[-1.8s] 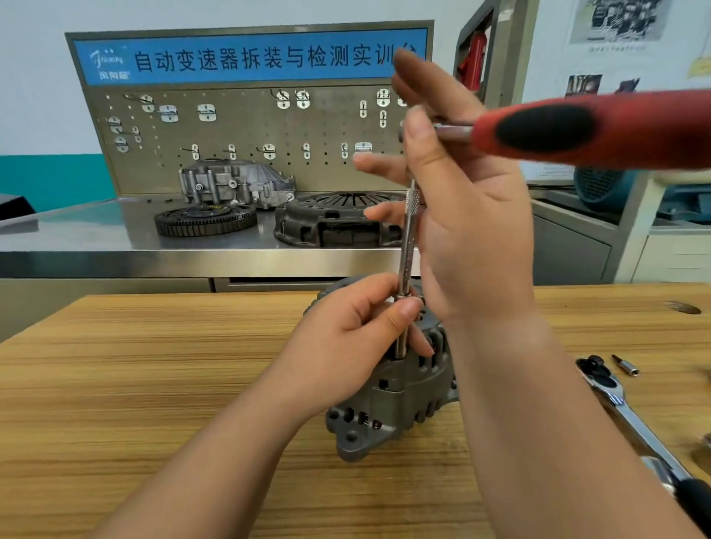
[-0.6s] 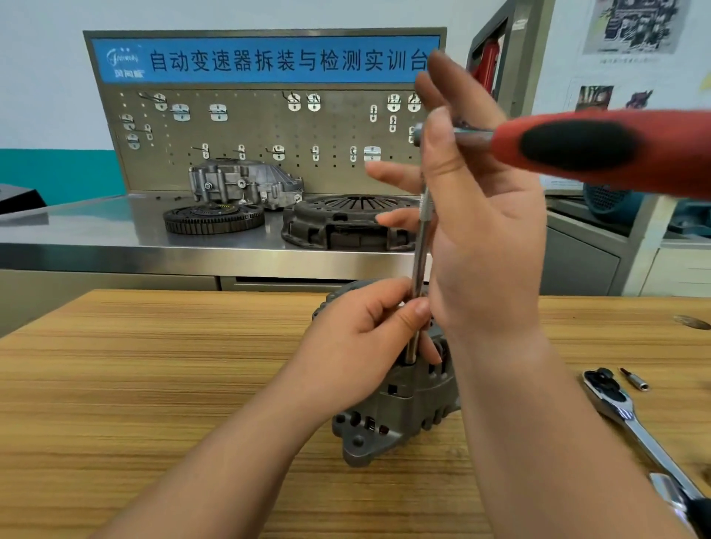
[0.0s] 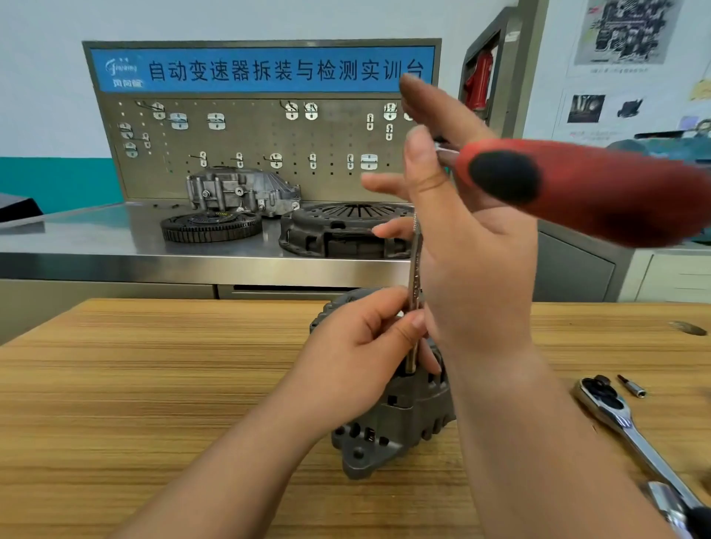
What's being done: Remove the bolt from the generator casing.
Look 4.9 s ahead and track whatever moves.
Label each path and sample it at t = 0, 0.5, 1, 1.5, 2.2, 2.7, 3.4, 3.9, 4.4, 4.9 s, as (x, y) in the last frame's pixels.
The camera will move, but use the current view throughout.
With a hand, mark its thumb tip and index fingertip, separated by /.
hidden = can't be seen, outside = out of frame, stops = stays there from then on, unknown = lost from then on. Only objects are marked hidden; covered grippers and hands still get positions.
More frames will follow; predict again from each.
red-handled ratchet wrench with extension and socket: (453, 158) (479, 150) (491, 154) (499, 150) (496, 150) (510, 154) (503, 145) (517, 153) (500, 148) (469, 152)
left hand: (423, 305)/(448, 309) (424, 305)/(444, 302) (420, 310)/(437, 317) (428, 310)/(436, 316) (425, 310)/(444, 319) (435, 308)/(444, 324) (435, 312)/(444, 323) (438, 307)/(450, 314) (440, 304)/(452, 303) (437, 312)/(454, 328)
right hand: (409, 142)/(411, 74) (427, 135)/(418, 82) (460, 127)/(398, 111) (471, 125)/(402, 106) (470, 122)/(412, 87) (484, 124)/(415, 99) (472, 120)/(405, 100) (487, 122)/(428, 101) (458, 124)/(441, 71) (425, 135)/(439, 59)

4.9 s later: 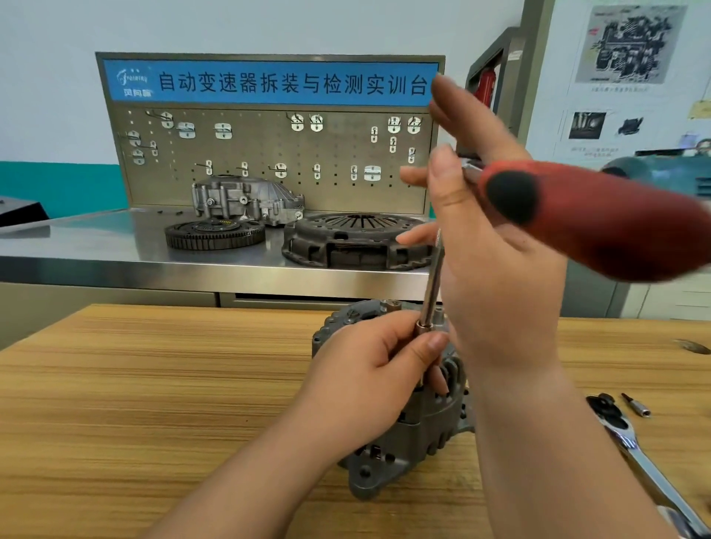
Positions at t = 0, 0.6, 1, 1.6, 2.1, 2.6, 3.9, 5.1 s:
red-handled ratchet wrench with extension and socket: (474, 172) (469, 176) (506, 165) (525, 174) (521, 168) (515, 167) (531, 174) (540, 169)
right hand: (432, 155)/(447, 84) (429, 151)/(452, 66) (480, 138)/(426, 113) (504, 140)/(436, 122) (493, 137)/(422, 114) (478, 139)/(440, 100) (505, 144)/(429, 128) (510, 135)/(431, 119)

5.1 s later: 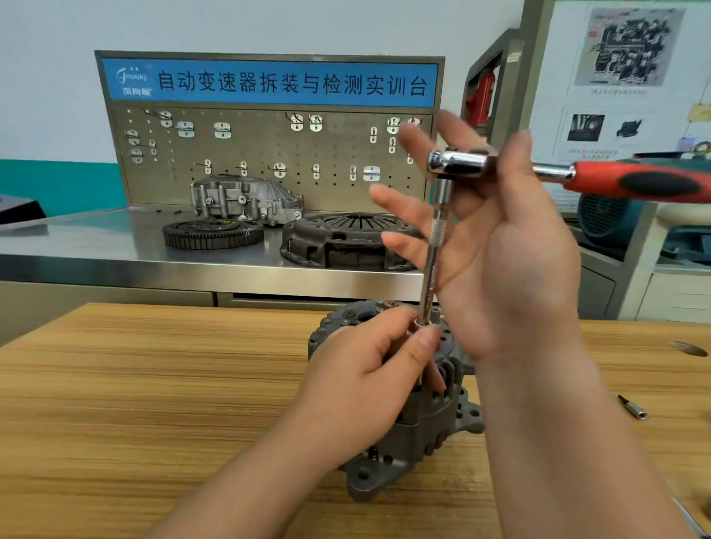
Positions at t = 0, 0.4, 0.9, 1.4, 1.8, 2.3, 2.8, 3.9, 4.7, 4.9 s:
red-handled ratchet wrench with extension and socket: (535, 170) (482, 168) (496, 165) (515, 165) (529, 168) (493, 172) (508, 166) (517, 160) (481, 165) (525, 166)
left hand: (442, 324)/(440, 348) (437, 332)/(446, 337) (437, 330)/(448, 333) (447, 332)/(450, 336) (446, 331)/(448, 348) (444, 332)/(448, 346) (437, 333)/(453, 326) (444, 332)/(447, 333) stops
right hand: (506, 136)/(428, 120) (435, 150)/(435, 77) (448, 144)/(457, 75) (490, 136)/(437, 115) (497, 137)/(453, 97) (446, 142)/(478, 66) (464, 142)/(453, 85) (482, 137)/(436, 119) (441, 155)/(447, 89) (498, 135)/(437, 114)

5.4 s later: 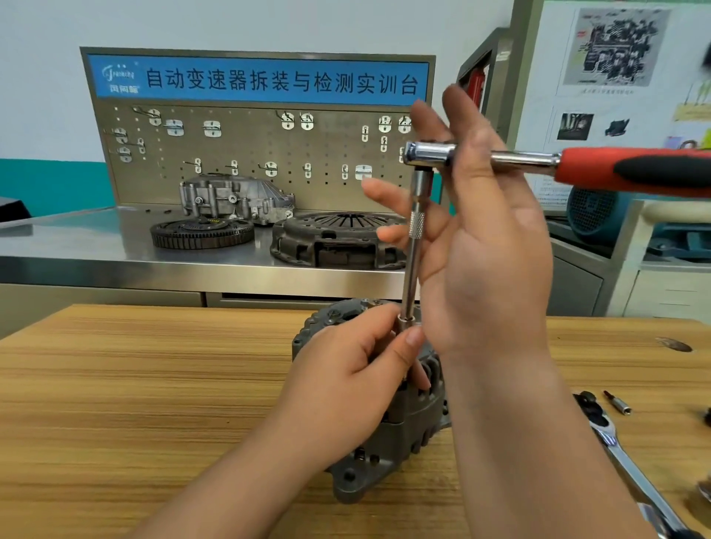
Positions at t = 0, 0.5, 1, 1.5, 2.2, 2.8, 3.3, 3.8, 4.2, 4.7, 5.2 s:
red-handled ratchet wrench with extension and socket: (504, 160) (477, 156) (486, 157) (496, 157) (477, 152) (491, 157) (498, 164) (476, 156) (501, 160) (506, 157) (481, 157)
left hand: (429, 324)/(429, 344) (416, 327)/(430, 338) (423, 328)/(433, 333) (420, 328)/(432, 330) (415, 336)/(428, 336) (425, 332)/(431, 337) (424, 324)/(426, 346) (420, 331)/(423, 334) (419, 328)/(423, 343) (422, 322)/(428, 328) (422, 324)/(429, 338)
right hand: (464, 132)/(439, 91) (435, 137)/(430, 80) (440, 135)/(426, 88) (466, 133)/(419, 106) (422, 153)/(434, 87) (470, 138)/(400, 120) (464, 144)/(432, 130) (432, 149)/(424, 139) (469, 142)/(451, 144) (466, 133)/(438, 141) (431, 148)/(434, 138)

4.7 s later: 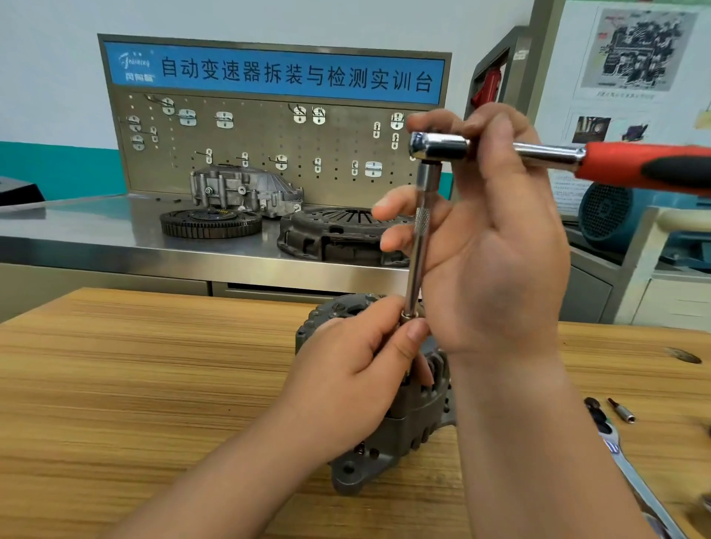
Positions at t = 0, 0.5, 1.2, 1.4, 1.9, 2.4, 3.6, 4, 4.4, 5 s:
red-handled ratchet wrench with extension and socket: (522, 152) (496, 152) (513, 152) (501, 153) (515, 155) (521, 157) (506, 147) (509, 144) (515, 153) (517, 150)
left hand: (428, 317)/(433, 325) (428, 320)/(433, 335) (424, 320)/(428, 351) (431, 324)/(438, 341) (426, 322)/(427, 344) (430, 321)/(434, 337) (430, 318)/(434, 341) (432, 326)/(435, 345) (428, 320)/(418, 356) (426, 312)/(427, 346)
right hand: (482, 126)/(453, 132) (445, 140)/(450, 129) (482, 132)/(458, 137) (456, 137)/(454, 138) (483, 141)/(470, 138) (493, 140)/(469, 135) (469, 135)/(452, 131) (473, 132)/(458, 130) (485, 140)/(462, 136) (483, 142)/(456, 130)

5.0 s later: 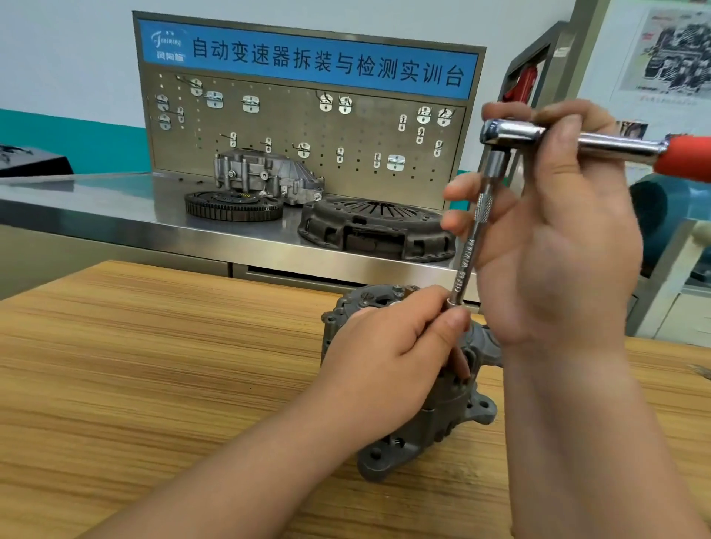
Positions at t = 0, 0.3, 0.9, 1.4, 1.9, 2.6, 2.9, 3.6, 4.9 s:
red-handled ratchet wrench with extension and socket: (587, 143) (585, 146) (601, 145) (574, 138) (560, 135) (559, 136) (586, 138) (594, 146) (579, 137)
right hand: (550, 133)/(525, 118) (555, 126)/(541, 121) (575, 121)/(538, 126) (537, 120)/(516, 116) (520, 122)/(520, 125) (516, 117)/(512, 130) (546, 121)/(524, 120) (557, 126)/(535, 121) (533, 123)/(510, 119)

